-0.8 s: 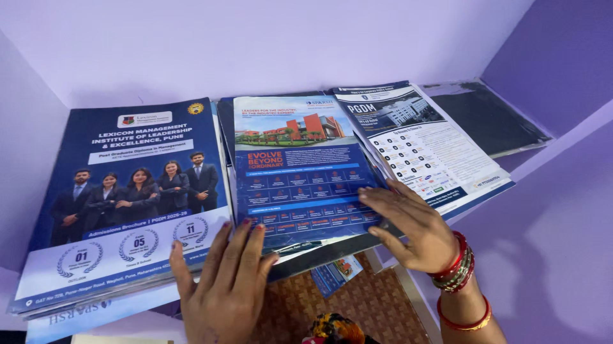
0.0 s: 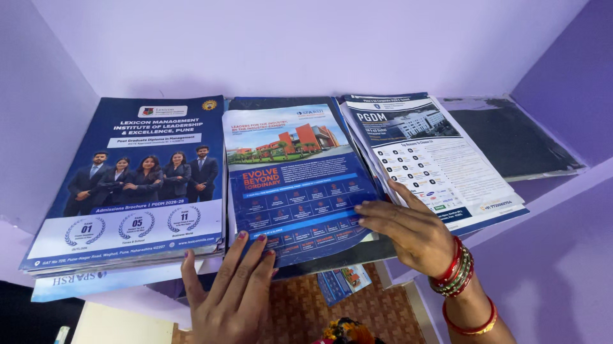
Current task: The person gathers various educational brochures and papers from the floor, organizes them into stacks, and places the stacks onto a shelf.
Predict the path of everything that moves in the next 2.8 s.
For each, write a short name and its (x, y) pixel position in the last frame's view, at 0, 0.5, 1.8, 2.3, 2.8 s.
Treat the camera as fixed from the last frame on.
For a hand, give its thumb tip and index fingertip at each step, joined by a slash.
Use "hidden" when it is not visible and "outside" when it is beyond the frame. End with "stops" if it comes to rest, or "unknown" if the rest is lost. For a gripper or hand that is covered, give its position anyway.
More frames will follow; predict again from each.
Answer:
left hand: (268, 268)/(268, 256) (257, 248)/(258, 234) (290, 250)/(295, 227) (284, 245)/(288, 227) (282, 227)/(287, 204)
right hand: (394, 224)/(364, 224) (380, 227)/(358, 221) (346, 250)/(329, 226) (351, 230)/(336, 209) (358, 218)/(344, 199)

